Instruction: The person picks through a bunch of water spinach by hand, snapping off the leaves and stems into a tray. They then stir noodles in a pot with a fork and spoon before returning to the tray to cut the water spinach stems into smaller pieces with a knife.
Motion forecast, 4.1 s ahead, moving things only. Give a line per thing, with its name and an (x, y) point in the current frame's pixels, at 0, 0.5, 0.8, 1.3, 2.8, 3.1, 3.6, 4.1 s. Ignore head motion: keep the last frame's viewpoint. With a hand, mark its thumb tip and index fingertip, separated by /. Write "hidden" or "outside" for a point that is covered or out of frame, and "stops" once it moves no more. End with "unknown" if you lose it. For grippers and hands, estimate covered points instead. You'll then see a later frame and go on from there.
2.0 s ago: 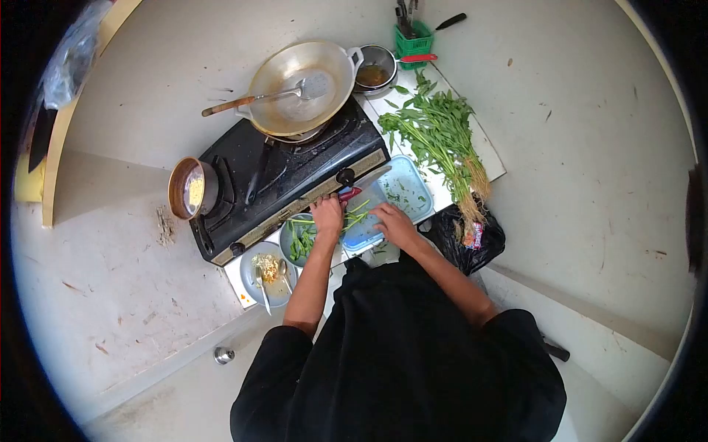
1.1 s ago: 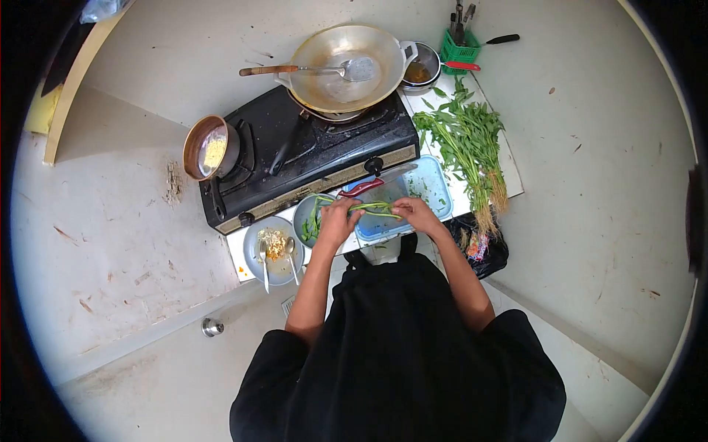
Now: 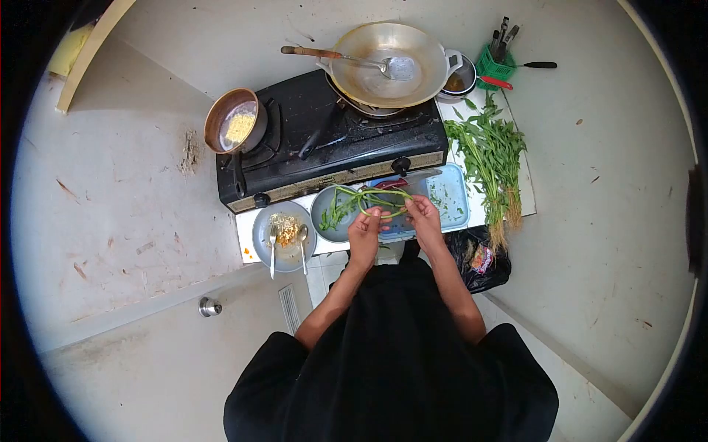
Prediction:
small bunch of water spinach stalks: (354, 197) (358, 198) (342, 194) (365, 191) (379, 196) stops
short leafy water spinach stalk: hidden hidden hidden (396, 189) (470, 202) (468, 209) (476, 208) (478, 200)
left hand: (378, 209)/(383, 206) (380, 209)/(382, 201) (366, 202)/(365, 185) (408, 211)/(410, 206) (467, 209)/(466, 204) (463, 219)/(463, 217) (447, 183)/(445, 182) (479, 191)/(473, 189)
right hand: (406, 198)/(406, 197) (432, 190)/(429, 188) (429, 187)/(424, 184) (411, 209)/(417, 190) (473, 219)/(471, 214) (467, 224)/(465, 222) (476, 228)/(477, 225) (486, 221)/(487, 211)

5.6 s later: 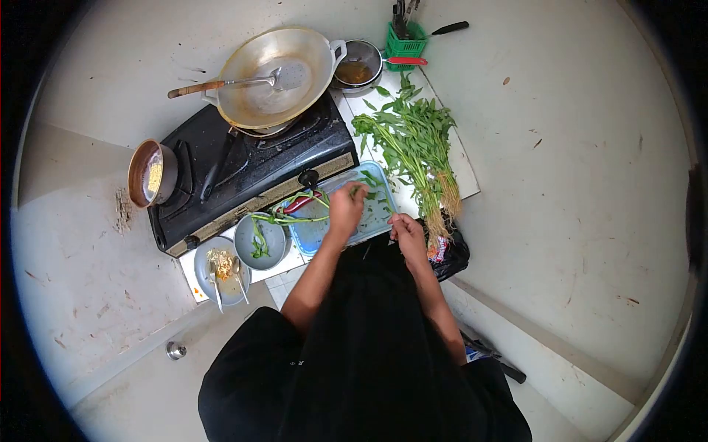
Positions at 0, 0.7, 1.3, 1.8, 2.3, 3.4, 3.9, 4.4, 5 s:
short leafy water spinach stalk: (386, 208) (390, 217) (386, 214) (389, 208) (384, 211) (379, 223) (381, 222) (386, 216) (384, 216)
left hand: (367, 186)/(364, 185) (382, 208)/(378, 202) (381, 210)/(381, 207) (369, 194)/(368, 181) (373, 196)/(374, 192) (377, 195)/(373, 203) (388, 200)/(394, 204) (384, 201)/(384, 205) (382, 208)/(374, 210)
right hand: (395, 212)/(387, 221) (400, 216)/(388, 222) (391, 215)/(387, 222) (399, 215)/(390, 214) (396, 222)/(386, 223) (384, 232)/(382, 229) (384, 213)/(376, 216) stops

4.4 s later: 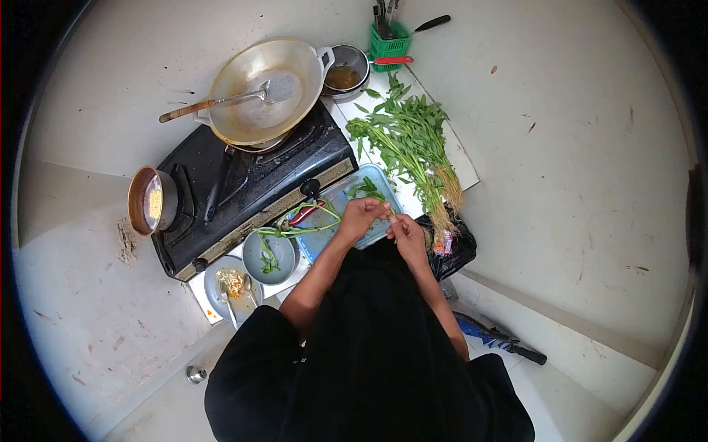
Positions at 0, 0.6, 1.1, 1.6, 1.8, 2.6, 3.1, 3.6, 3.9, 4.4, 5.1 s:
short leafy water spinach stalk: (392, 217) (390, 217) (395, 216) (393, 221) (393, 221) (406, 229) (384, 232) hidden hidden hidden hidden
left hand: (389, 202)/(389, 206) (387, 209)/(380, 212) (365, 192)/(362, 180) (386, 213)/(390, 204) (385, 212)/(388, 206) (374, 185)/(373, 168) (382, 220)/(383, 221) (288, 215)/(292, 212) (271, 223)/(276, 220) (290, 225)/(292, 224) (345, 208)/(349, 209)
right hand: (392, 215)/(387, 218) (393, 217)/(391, 218) (401, 219)/(397, 217) (396, 222)/(393, 218) (395, 222)/(392, 220) (418, 207)/(406, 203) (411, 191)/(398, 184) (348, 224)/(353, 216) (343, 225)/(347, 214) (351, 226)/(351, 218) (361, 225)/(360, 214)

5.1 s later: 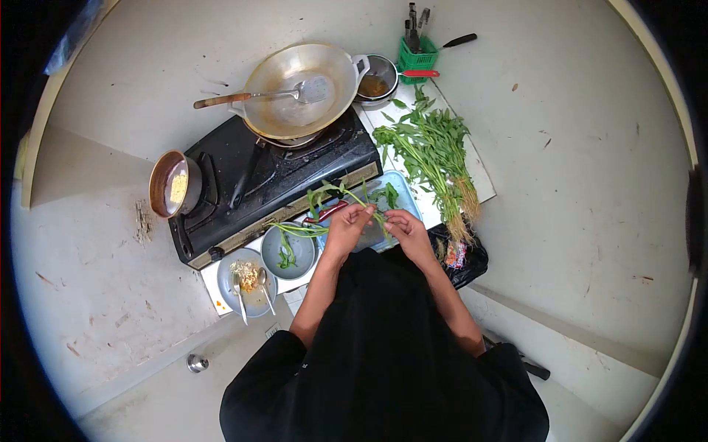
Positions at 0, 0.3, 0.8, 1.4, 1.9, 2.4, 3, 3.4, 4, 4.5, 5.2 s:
long leafy water spinach stalk: (356, 199) (367, 196) (390, 197) (406, 207) (418, 201) (417, 205) (418, 206) (413, 206) (414, 203) (422, 211) (422, 214)
left hand: (371, 207)/(374, 209) (373, 204)/(379, 198) (393, 210)/(399, 201) (404, 215)/(402, 207) (394, 191)/(389, 182) (413, 209)/(411, 206) (406, 199)/(404, 198) (394, 187)/(391, 193) (423, 208)/(423, 210) (419, 206)/(419, 206) (398, 185)/(400, 189)
right hand: (384, 225)/(384, 215) (393, 222)/(390, 214) (404, 225)/(400, 225) (412, 229)/(410, 228) (422, 233)/(421, 231) (413, 234)/(415, 228) (412, 223)/(416, 221) (411, 229)/(413, 227) (414, 225)/(411, 225) (416, 222)/(413, 220) (420, 224)/(418, 225)

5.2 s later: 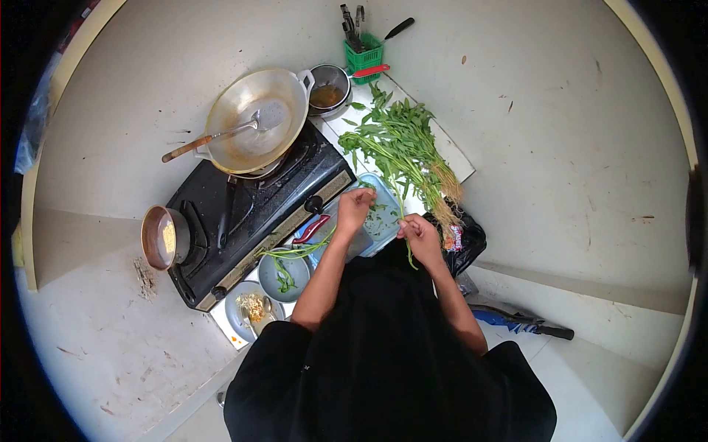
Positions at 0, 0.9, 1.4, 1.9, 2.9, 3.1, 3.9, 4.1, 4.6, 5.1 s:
long leafy water spinach stalk: (400, 210) (386, 217) (400, 214) (395, 213) (393, 214) (388, 220) (386, 218) (390, 222) (398, 226) (398, 229)
left hand: (371, 187)/(374, 190) (374, 187)/(375, 194) (367, 187)/(371, 191) (394, 201)/(391, 208) (378, 188)/(374, 192) (379, 184)/(384, 187) (367, 185)/(372, 186) (365, 177)/(369, 181) (376, 210)/(382, 201) (375, 204)/(375, 201)

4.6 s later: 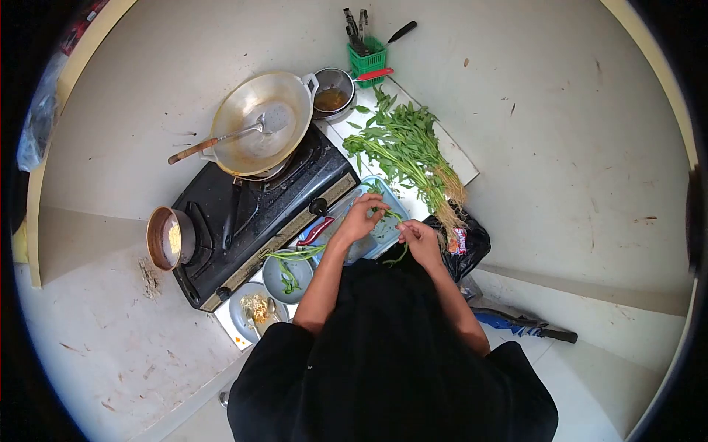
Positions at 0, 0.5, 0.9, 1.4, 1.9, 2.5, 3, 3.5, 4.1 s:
long leafy water spinach stalk: (402, 229) (401, 231) (403, 237) (404, 236) (406, 239) (405, 243) (382, 229) hidden hidden
left hand: (380, 212)/(386, 204) (379, 206)/(379, 203) (372, 194)/(374, 187) (389, 216)/(395, 214) (396, 217)/(396, 223) (374, 201)/(374, 201) (381, 219)/(382, 225) (288, 246)/(292, 250) (289, 264)/(291, 265)
right hand: (400, 224)/(397, 226) (399, 226)/(397, 230) (402, 228)/(396, 234) (405, 224)/(397, 229) (405, 224)/(399, 230) (403, 226)/(397, 232) (382, 229)/(380, 228) (349, 246)/(350, 241) (331, 239)/(329, 236)

